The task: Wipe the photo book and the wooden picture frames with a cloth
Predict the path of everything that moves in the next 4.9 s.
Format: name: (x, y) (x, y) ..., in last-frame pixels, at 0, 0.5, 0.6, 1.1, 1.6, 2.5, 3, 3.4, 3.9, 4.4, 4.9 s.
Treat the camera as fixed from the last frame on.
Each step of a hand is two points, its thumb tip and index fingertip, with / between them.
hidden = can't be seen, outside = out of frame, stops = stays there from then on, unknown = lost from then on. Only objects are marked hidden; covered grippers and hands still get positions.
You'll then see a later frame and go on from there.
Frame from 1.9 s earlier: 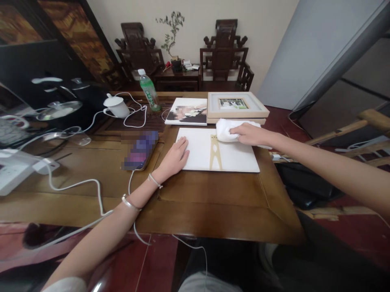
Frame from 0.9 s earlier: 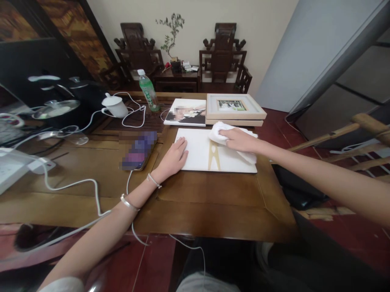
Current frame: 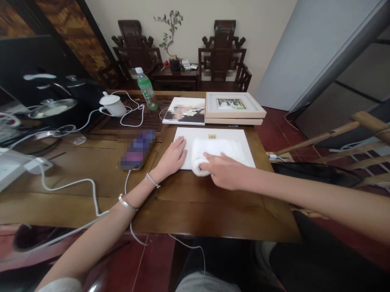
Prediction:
white folded cloth: (214, 154) (209, 134) (209, 138) (211, 162) (207, 135) (211, 132) (188, 130) (237, 131) (245, 162) (234, 132) (243, 154)
left hand: (186, 150)/(189, 141) (185, 150)/(188, 141) (184, 151)/(188, 141) (183, 151)/(188, 141) (181, 141)/(185, 136) (187, 149)/(191, 144) stops
right hand: (216, 172)/(199, 172) (204, 150)/(189, 147) (204, 156)/(189, 153) (206, 180)/(194, 184) (195, 153)/(185, 147) (201, 139)/(196, 141) (181, 128)/(176, 132) (232, 127)/(222, 127) (259, 176)/(257, 179) (238, 139)/(235, 139) (251, 163)/(250, 166)

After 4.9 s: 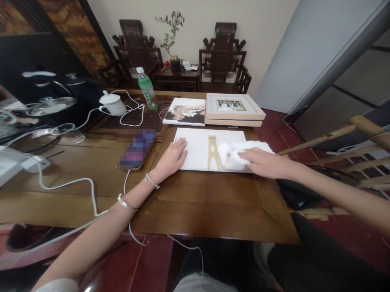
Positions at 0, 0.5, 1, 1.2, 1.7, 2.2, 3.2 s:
white folded cloth: (243, 155) (240, 154) (237, 132) (238, 148) (243, 159) (220, 134) (215, 133)
right hand: (251, 164)/(249, 167) (248, 161)/(246, 163) (235, 131)/(229, 134) (243, 152)/(239, 158) (248, 166)/(244, 169) (212, 135)/(207, 138) (206, 139)/(201, 140)

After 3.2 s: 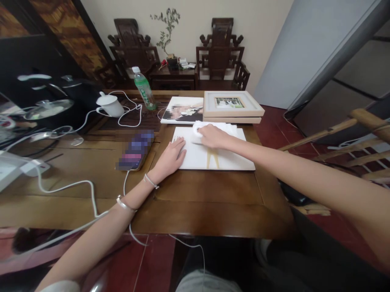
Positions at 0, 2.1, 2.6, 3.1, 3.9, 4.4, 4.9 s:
white folded cloth: (214, 131) (209, 130) (192, 130) (245, 134) (233, 134) (242, 154) (236, 145)
right hand: (205, 137)/(200, 139) (197, 134)/(194, 134) (188, 128)/(182, 129) (245, 135)/(241, 138) (234, 137)/(230, 141) (246, 163)/(242, 169) (236, 147)/(234, 150)

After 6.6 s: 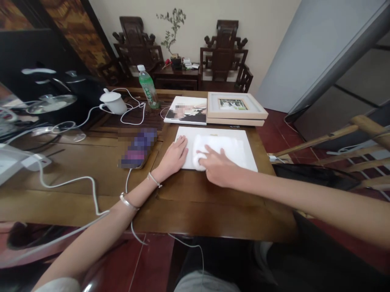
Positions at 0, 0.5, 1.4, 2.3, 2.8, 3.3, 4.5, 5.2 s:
white folded cloth: (217, 151) (217, 147) (220, 161) (203, 160) (206, 131) hidden (239, 134) (247, 172)
left hand: (187, 149)/(189, 140) (186, 149)/(191, 141) (184, 149)/(190, 141) (176, 135)/(183, 132) (188, 151)/(192, 143) stops
right hand: (213, 169)/(199, 170) (214, 159)/(206, 163) (219, 178)/(209, 183) (205, 174)/(200, 182) (197, 135)/(194, 136) unknown

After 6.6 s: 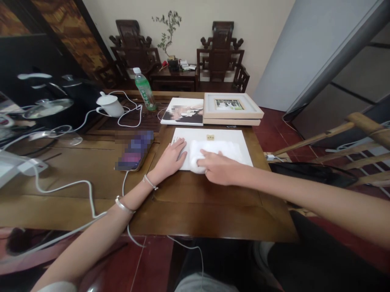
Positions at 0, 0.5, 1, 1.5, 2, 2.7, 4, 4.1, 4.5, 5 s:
white folded cloth: (214, 156) (209, 133) (213, 159) (215, 132) (240, 153) (235, 133) (230, 140) (227, 136) (214, 132) (217, 170)
right hand: (210, 170)/(199, 175) (201, 144)/(191, 145) (214, 173)/(209, 180) (209, 129)/(204, 133) (244, 164)/(240, 168) (234, 135)/(230, 136) (230, 140)/(228, 138) (224, 135)/(221, 132) (211, 131)/(206, 132) (213, 188)/(207, 194)

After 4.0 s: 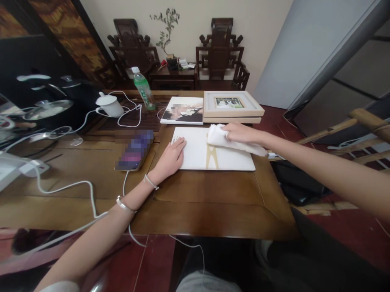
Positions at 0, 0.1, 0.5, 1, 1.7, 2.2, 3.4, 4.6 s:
white folded cloth: (231, 139) (228, 134) (214, 131) (218, 169) (205, 129) (211, 160) (199, 162) hidden
right hand: (230, 139)/(229, 137) (224, 133)/(221, 131) (211, 130)/(206, 130) (214, 187)/(208, 193) (199, 127)/(195, 131) (206, 175)/(200, 181) (200, 176)/(198, 181) unknown

